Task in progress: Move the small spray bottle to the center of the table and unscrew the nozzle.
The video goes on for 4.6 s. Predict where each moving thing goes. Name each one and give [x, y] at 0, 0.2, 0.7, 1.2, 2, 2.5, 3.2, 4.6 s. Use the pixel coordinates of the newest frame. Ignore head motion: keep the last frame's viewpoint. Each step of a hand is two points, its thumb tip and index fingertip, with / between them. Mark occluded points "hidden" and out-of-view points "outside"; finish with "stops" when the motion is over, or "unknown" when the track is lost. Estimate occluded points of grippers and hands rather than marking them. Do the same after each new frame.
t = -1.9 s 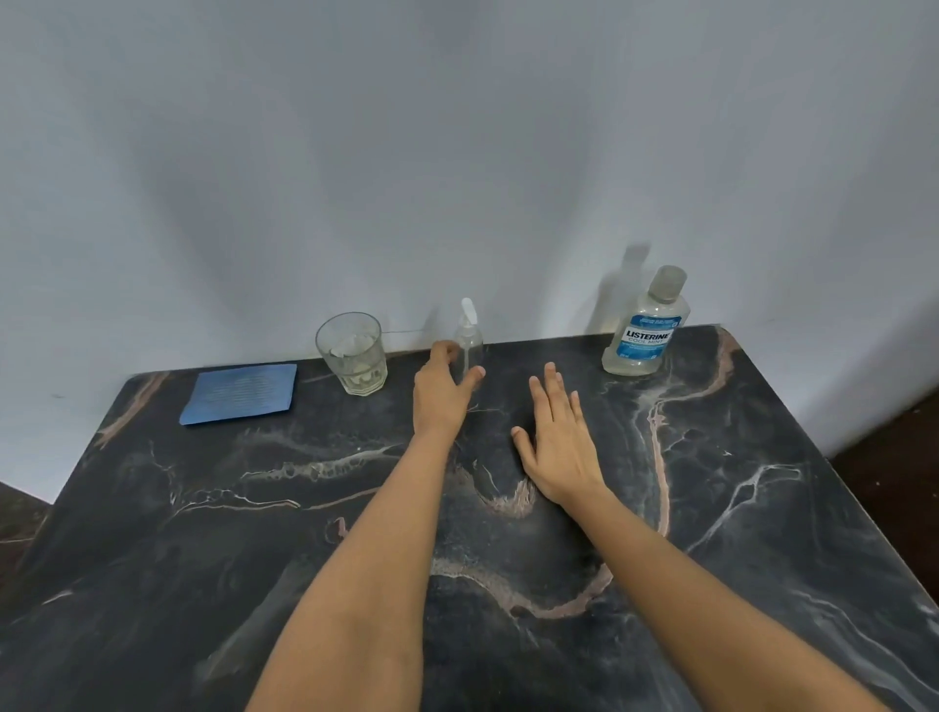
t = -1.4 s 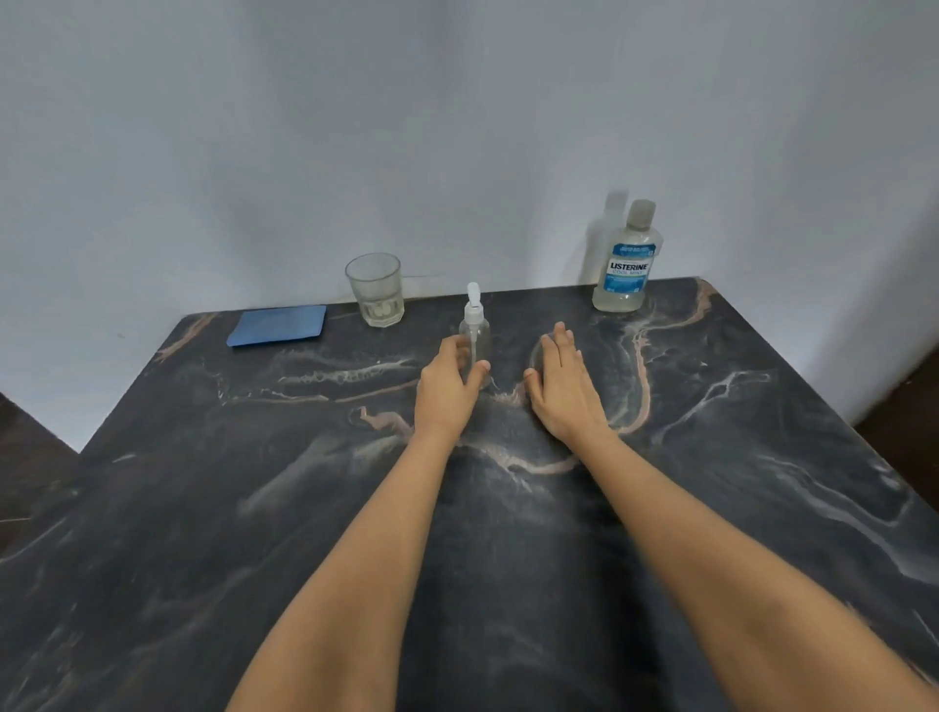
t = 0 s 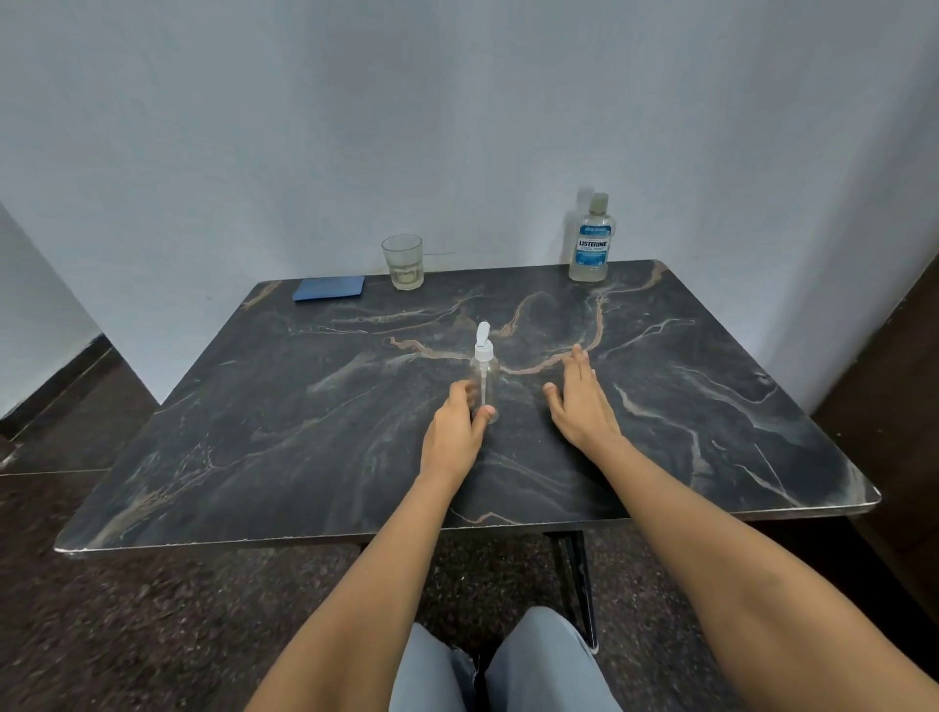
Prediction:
Listerine bottle: [593, 247] [593, 247] [593, 247] [593, 247] [593, 246] [610, 295] [635, 365] [634, 369]
translucent Listerine cap: [599, 203] [599, 203] [599, 203] [599, 203] [598, 205] [618, 249] [645, 309] [647, 310]
left hand: [489, 406]/[473, 385] [492, 403]/[452, 380] [576, 387]/[564, 367] [570, 339]/[542, 327] [565, 338]/[539, 329] [562, 342]/[551, 341] [520, 413]/[497, 404] [486, 408]/[469, 387]
right hand: [552, 382]/[568, 355] [554, 383]/[570, 355] [607, 370]/[626, 347] [604, 311]/[636, 293] [567, 264]/[598, 259] [580, 320]/[614, 312] [594, 393]/[638, 377] [504, 362]/[505, 343]

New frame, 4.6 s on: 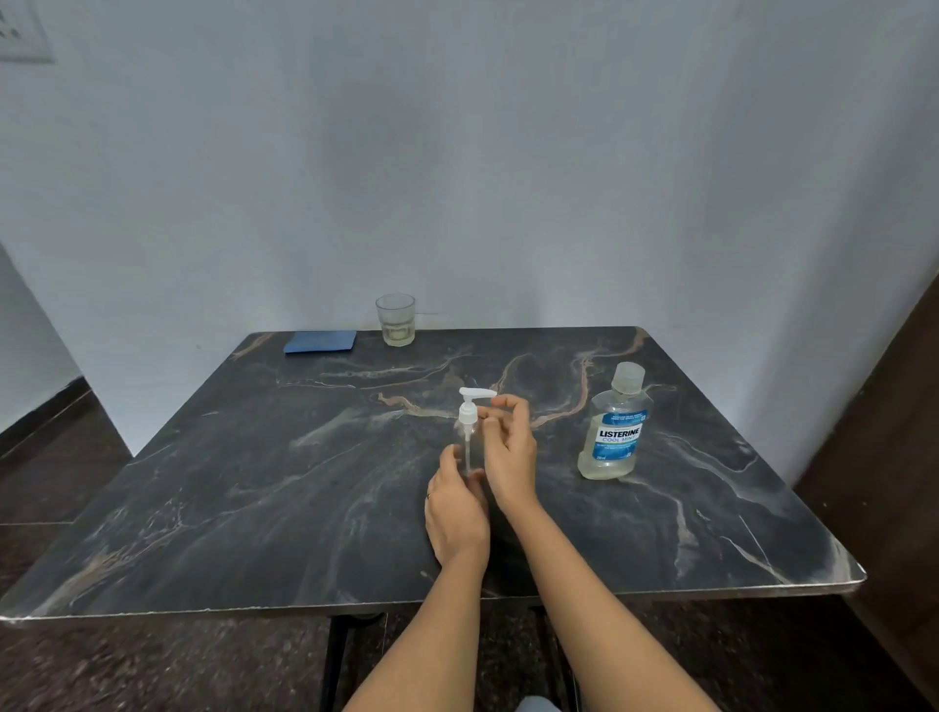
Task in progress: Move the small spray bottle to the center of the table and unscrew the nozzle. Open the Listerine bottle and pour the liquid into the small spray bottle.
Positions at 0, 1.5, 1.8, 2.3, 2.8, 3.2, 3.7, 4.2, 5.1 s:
white pump nozzle with tube: [468, 411] [520, 491] stops
left hand: [471, 469]/[454, 446] [481, 472]/[445, 445] [479, 468]/[435, 447] [605, 454]/[564, 416] [630, 433]/[613, 410] [634, 443]/[613, 426] [626, 435]/[622, 415] [627, 443]/[616, 415] [631, 450]/[618, 416]
right hand: [490, 423]/[492, 404] [547, 489]/[514, 489] [573, 467]/[529, 450] [614, 360]/[638, 366] [629, 369]/[644, 397] [617, 363]/[647, 387] [585, 371]/[643, 390] [604, 359]/[641, 385] [619, 387]/[611, 381]

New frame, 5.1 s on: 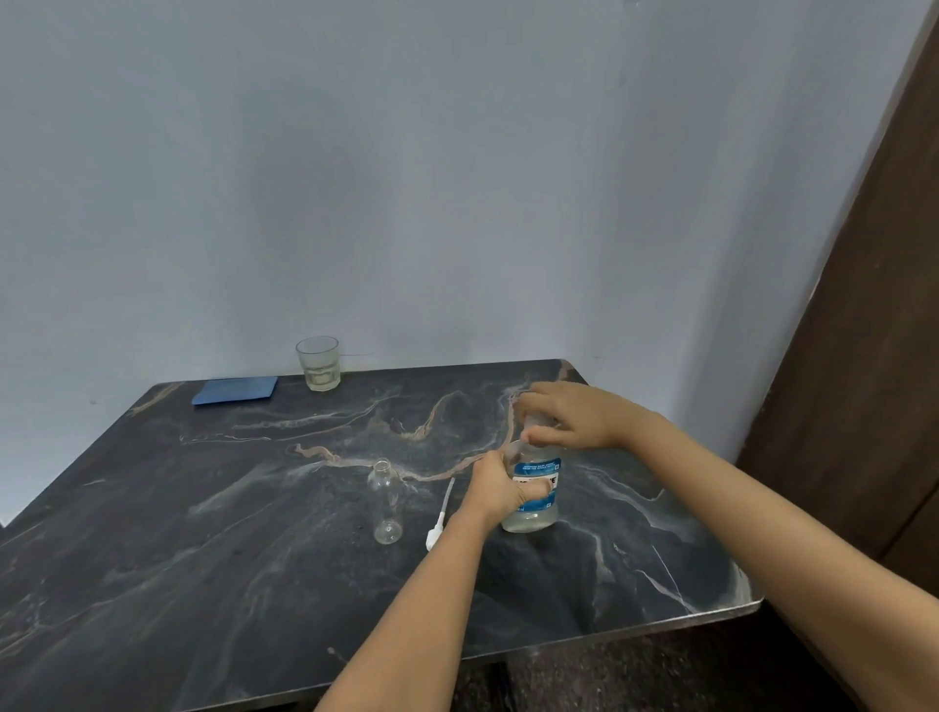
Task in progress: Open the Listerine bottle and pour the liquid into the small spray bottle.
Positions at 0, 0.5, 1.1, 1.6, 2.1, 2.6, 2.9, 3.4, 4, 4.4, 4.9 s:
small clear spray bottle: [386, 504] [386, 504] [386, 504] [386, 504] [358, 514] [349, 525] stops
Listerine bottle: [536, 484] [533, 483] [535, 484] [536, 486] [508, 491] [444, 494] [432, 498] [428, 494] [428, 490] stops
translucent Listerine cap: [538, 420] [545, 418] [583, 518] [579, 521] [575, 526] [575, 526] [575, 526] [575, 526] [575, 526] [575, 526] hidden
left hand: [548, 490]/[536, 455] [546, 499]/[538, 470] [540, 499]/[508, 459] [400, 511]/[334, 472] [373, 525]/[354, 501] [363, 551]/[347, 521] stops
right hand: [528, 430]/[523, 423] [543, 429]/[522, 423] [576, 529]/[596, 526] [535, 504]/[558, 454] [495, 507]/[511, 474] [443, 517]/[433, 478] [437, 517]/[428, 478] [433, 512]/[423, 473] [432, 505]/[425, 465] [433, 498]/[425, 456] [435, 493]/[424, 450]

